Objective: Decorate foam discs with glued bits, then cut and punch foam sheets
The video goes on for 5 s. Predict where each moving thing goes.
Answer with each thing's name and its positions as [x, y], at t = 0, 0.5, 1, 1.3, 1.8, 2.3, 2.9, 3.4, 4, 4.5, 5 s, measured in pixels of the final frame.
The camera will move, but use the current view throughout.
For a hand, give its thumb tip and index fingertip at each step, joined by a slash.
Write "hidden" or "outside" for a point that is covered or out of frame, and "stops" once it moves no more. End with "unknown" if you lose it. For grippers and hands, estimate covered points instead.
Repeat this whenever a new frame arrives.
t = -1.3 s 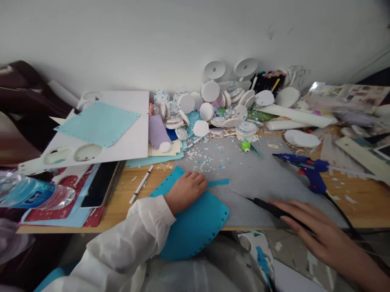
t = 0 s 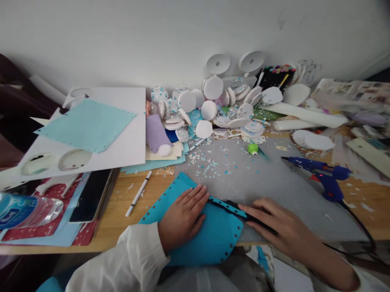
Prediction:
bright blue foam sheet with punched edges: [196, 225] [198, 222] [196, 221] [196, 221] [195, 216] [193, 222] [188, 228] [181, 229] [192, 241] [193, 231] [197, 232]
black craft knife: [245, 214] [237, 201] [232, 197] [223, 191] [202, 178] [220, 178] [262, 176] [272, 183] [272, 183] [266, 180] [255, 166]
narrow blue foam strip with holes: [228, 208] [228, 208] [228, 208] [228, 208] [228, 208] [228, 208] [179, 199] hidden hidden hidden hidden
left hand: [204, 216]/[211, 196] [203, 213]/[211, 196] [201, 219]/[194, 181] [201, 222]/[194, 182] [202, 223]/[193, 183] [200, 223]/[194, 185] [179, 196]/[176, 199] unknown
right hand: [252, 223]/[239, 207] [252, 213]/[236, 201] [250, 210]/[233, 199] [235, 203]/[222, 193] [211, 188]/[202, 180] [232, 191]/[224, 178] [272, 198]/[265, 192] [227, 222]/[220, 210] [245, 218]/[240, 212] [265, 185]/[261, 173] [254, 177]/[255, 158]

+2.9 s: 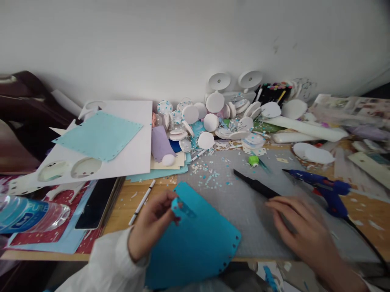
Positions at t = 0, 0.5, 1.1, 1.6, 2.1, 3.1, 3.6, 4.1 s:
bright blue foam sheet with punched edges: [190, 238] [183, 239] [195, 249] [195, 241] [199, 243] [217, 225] [219, 222] [223, 219]
black craft knife: [263, 189] [273, 196] [273, 196] [267, 192] [256, 178] [240, 165] stops
right hand: [274, 211]/[267, 205] [230, 235]/[222, 222] [247, 231]/[241, 225] [267, 197]/[263, 185] [255, 189]/[256, 171] [236, 203]/[232, 207] [235, 202]/[229, 204] [238, 194]/[229, 194]

